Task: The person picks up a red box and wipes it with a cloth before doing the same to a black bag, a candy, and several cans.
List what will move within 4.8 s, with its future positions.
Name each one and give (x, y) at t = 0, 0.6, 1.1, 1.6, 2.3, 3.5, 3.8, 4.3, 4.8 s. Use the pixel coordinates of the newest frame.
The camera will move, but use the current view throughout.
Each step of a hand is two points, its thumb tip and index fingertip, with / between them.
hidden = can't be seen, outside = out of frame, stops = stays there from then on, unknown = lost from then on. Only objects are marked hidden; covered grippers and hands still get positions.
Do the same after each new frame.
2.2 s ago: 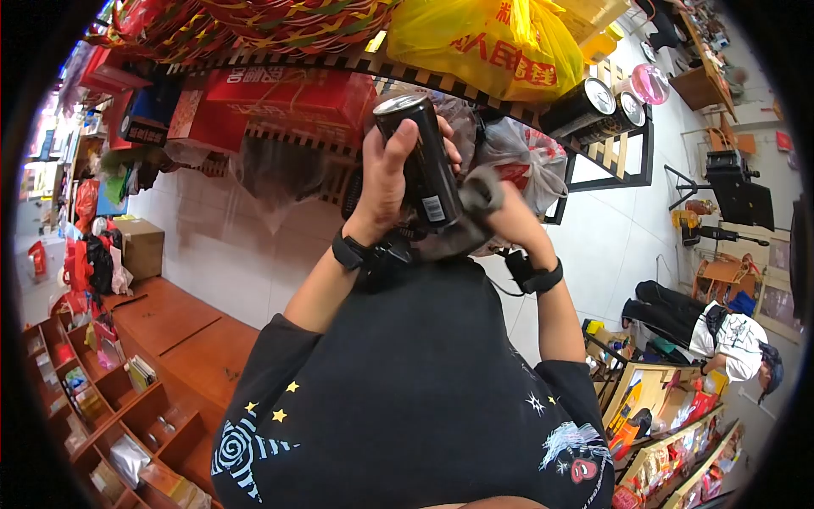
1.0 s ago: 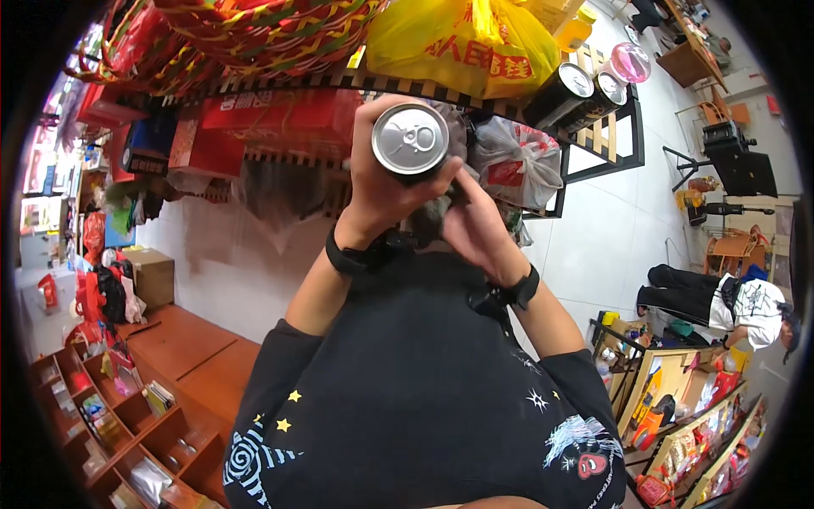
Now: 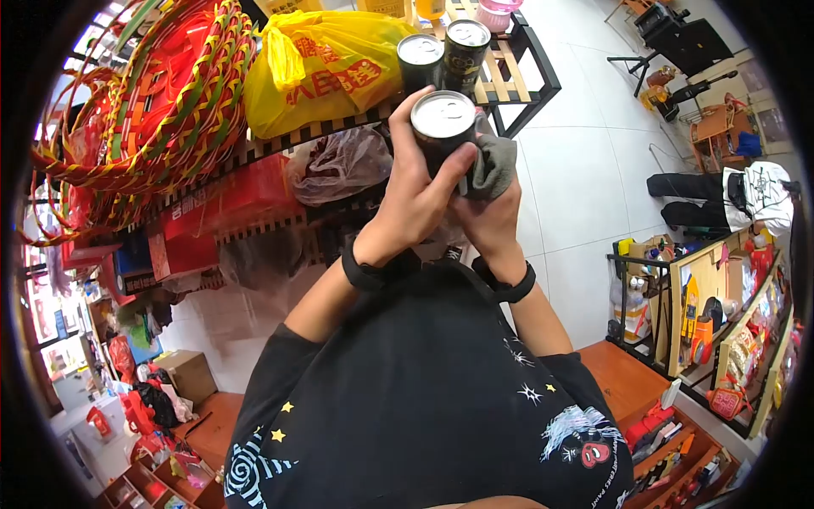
black beer can: (444, 131) (492, 131) (513, 127) (523, 122) (519, 54) stops
black beer can: (464, 55) (464, 55) (464, 55) (464, 55) (464, 55) (402, 161) (370, 190) (326, 234) (317, 230)
gray cloth: (490, 165) (540, 184) (517, 177) (561, 158) (563, 77) (464, 192) (423, 162) (382, 211) (339, 201)
left hand: (473, 150)/(428, 91) (520, 155)/(492, 101) (503, 147)/(486, 101) (519, 175)/(508, 132) (471, 57)/(466, 13) (426, 174)/(385, 130) (387, 213)/(361, 185) (346, 248)/(330, 212) (286, 214)/(301, 196)
right hand: (435, 184)/(474, 140) (580, 137)/(549, 125) (496, 136)/(522, 110) (535, 119)/(546, 95) (533, 54)/(527, 25) (471, 122)/(458, 104) (346, 206)/(333, 156) (382, 153)/(356, 186) (338, 194)/(328, 191)

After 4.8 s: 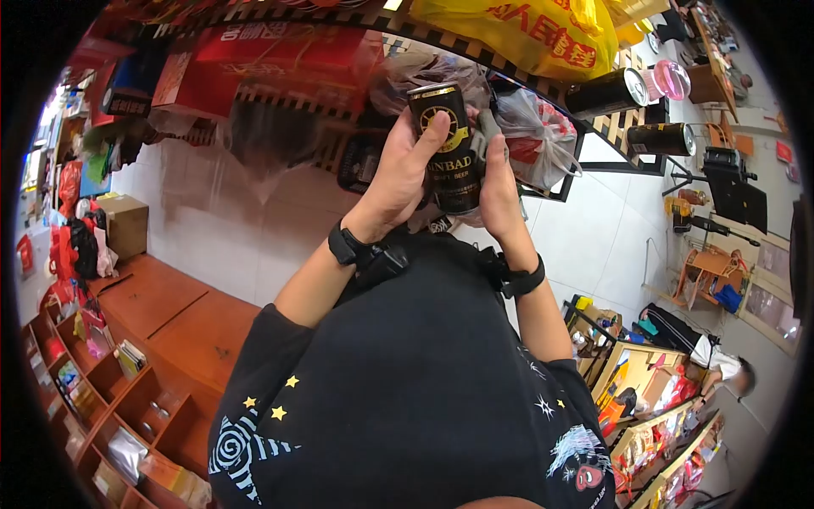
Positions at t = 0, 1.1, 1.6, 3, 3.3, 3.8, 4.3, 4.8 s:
black beer can: (446, 149) (440, 163) (450, 161) (491, 201) (506, 168) (470, 188) (465, 110) (455, 119)
gray cloth: (485, 137) (500, 138) (483, 179) (500, 158) (516, 141) (470, 243) (514, 133) (460, 216)
left hand: (444, 112)/(455, 104) (442, 124)/(445, 116) (462, 129)/(455, 117) (498, 227)/(500, 125) (490, 216)/(494, 121) (494, 203)/(518, 135) (486, 83)/(481, 78) (411, 54)/(452, 42)
right hand: (508, 135)/(465, 116) (531, 128)/(508, 114) (492, 150)/(484, 141) (520, 122)/(482, 126) (544, 109)/(490, 112) (505, 197)/(465, 188) (497, 168)/(535, 126) (479, 183)/(464, 171)

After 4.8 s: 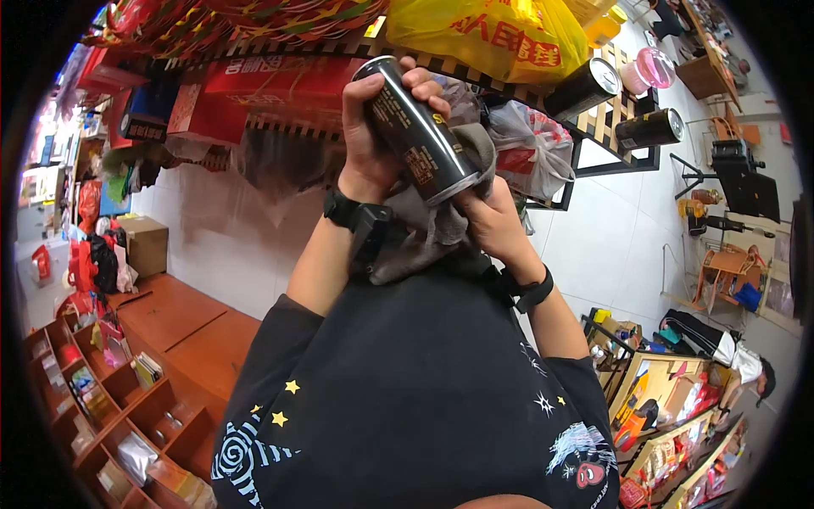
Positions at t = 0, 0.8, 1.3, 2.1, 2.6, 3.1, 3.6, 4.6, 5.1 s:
black beer can: (416, 131) (437, 132) (548, 225) (605, 207) (652, 134) (631, 103) (634, 113) stops
gray cloth: (432, 223) (513, 188) (553, 266) (601, 243) (647, 217) (658, 188) (658, 186) (660, 191) (648, 178)
left hand: (365, 78)/(403, 62) (415, 80)/(471, 110) (564, 229)/(570, 210) (605, 223)/(630, 188) (668, 144)/(670, 102) (649, 108)/(650, 73) (639, 109)/(658, 88) (641, 116)/(653, 80) (648, 124)/(646, 88)
right hand: (447, 190)/(435, 180) (569, 180)/(557, 120) (548, 249)/(557, 191) (600, 225)/(603, 182) (666, 179)/(677, 158) (661, 151)/(672, 124) (658, 133)/(681, 123) (665, 150)/(681, 123) (656, 140)/(664, 115)

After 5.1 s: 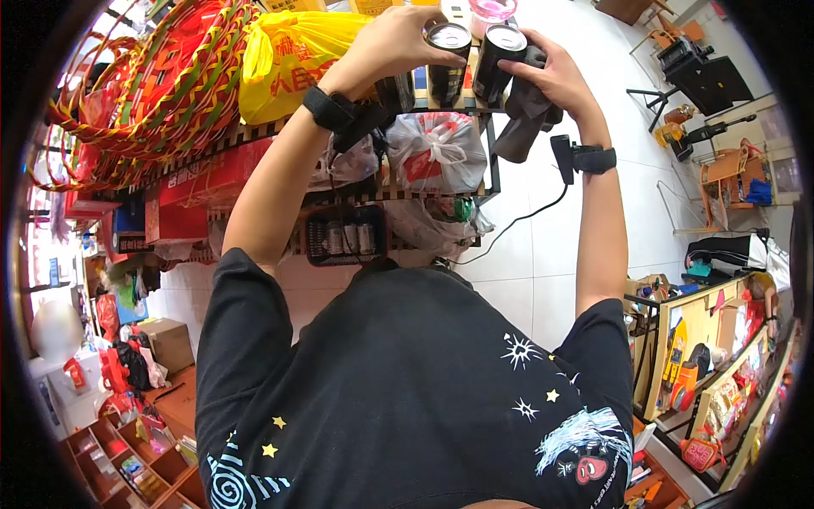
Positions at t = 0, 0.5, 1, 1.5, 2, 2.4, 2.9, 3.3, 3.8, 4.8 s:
black beer can: (396, 90) (396, 90) (396, 90) (396, 90) (396, 90) (396, 90) (396, 90) (396, 90) (396, 90) (380, 116)
gray cloth: (525, 112) (528, 120) (526, 117) (539, 99) (532, 109) (536, 107) (542, 109) (538, 110) (538, 112) (462, 132)
left hand: (460, 58)/(445, 26) (449, 55)/(453, 17) (451, 48)/(460, 16) (456, 50)/(465, 18) (452, 49)/(461, 18) (450, 50)/(446, 18) (452, 51)/(454, 19) (457, 53)/(458, 21) (449, 51)/(446, 22) (404, 126)/(384, 77)
right hand: (505, 67)/(508, 37) (494, 68)/(512, 26) (498, 70)/(518, 37) (507, 54)/(494, 19) (496, 59)/(500, 27) (505, 60)/(516, 33) (510, 57)/(510, 31) (509, 57)/(513, 30) (509, 59)/(512, 30) (499, 74)/(497, 54)

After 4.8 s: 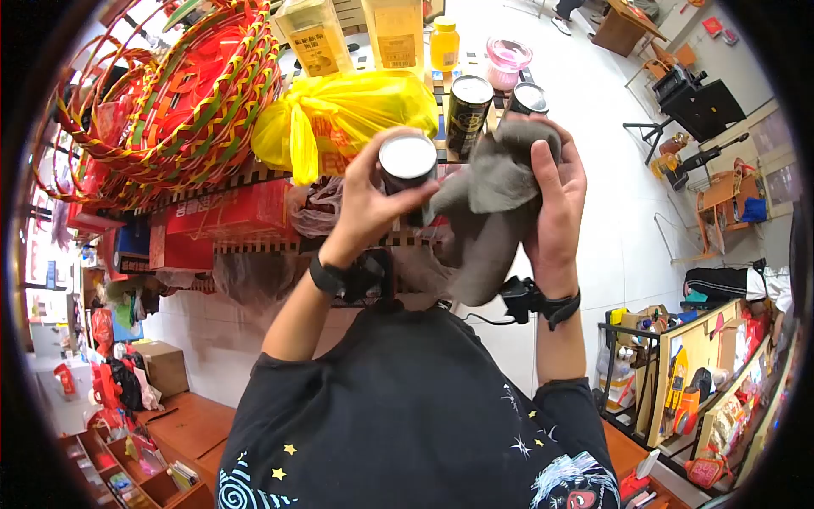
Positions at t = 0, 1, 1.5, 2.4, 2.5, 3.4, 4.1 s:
black beer can: (408, 172) (357, 202) (328, 228) hidden hidden (288, 310) (272, 277)
gray cloth: (493, 197) (378, 242) (356, 238) (376, 229) (371, 228) (309, 331) (341, 288)
left hand: (435, 185)/(415, 133) (374, 209)/(359, 175) (343, 227)/(324, 197) (369, 251)/(349, 212) (379, 257)/(358, 215) (276, 314)/(282, 277) (278, 287)/(276, 255)
right hand: (532, 143)/(528, 120) (383, 219)/(398, 176) (350, 259)/(374, 214) (429, 250)/(413, 206) (402, 254)/(386, 218) (284, 331)/(293, 286) (322, 306)/(323, 276)

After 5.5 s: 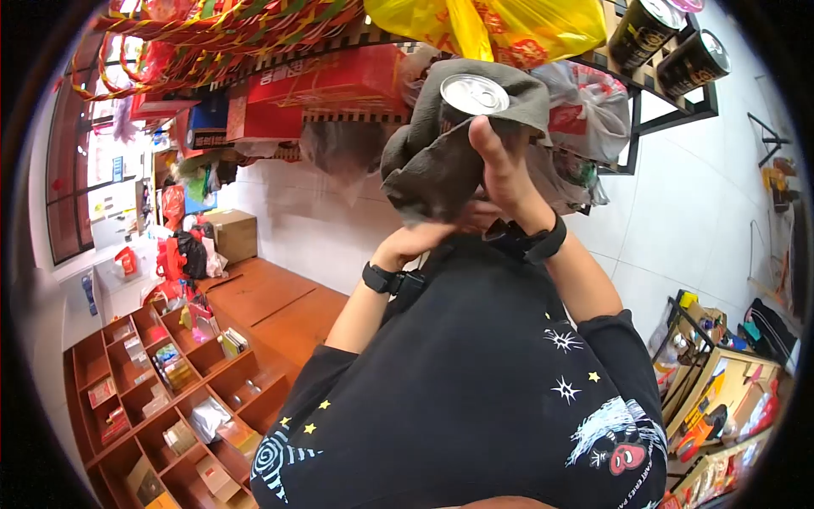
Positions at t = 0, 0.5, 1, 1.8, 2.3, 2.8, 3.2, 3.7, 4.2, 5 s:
black beer can: (472, 108) (465, 116) (418, 171) (376, 158) (367, 167) (428, 157) (401, 131) (352, 136) (429, 110) (479, 106)
gray cloth: (443, 150) (447, 151) (410, 134) (385, 116) (418, 102) (402, 116) (356, 125) (397, 159) (379, 211) (461, 154)
left hand: (475, 228)/(492, 205) (447, 198)/(468, 189) (422, 159)/(459, 150) (417, 175)/(374, 129) (337, 178)/(361, 138) (416, 213)/(431, 159) (413, 179)/(388, 142) (376, 167)/(333, 146) (437, 214)/(417, 185) (474, 175)/(471, 138)
right hand: (466, 121)/(460, 88) (513, 98)/(461, 83) (383, 180)/(385, 150) (426, 123)/(402, 102) (473, 104)/(424, 99) (447, 95)/(415, 89) (392, 107)/(393, 92) (406, 191)/(390, 144) (368, 179)/(362, 161) (461, 144)/(473, 131)

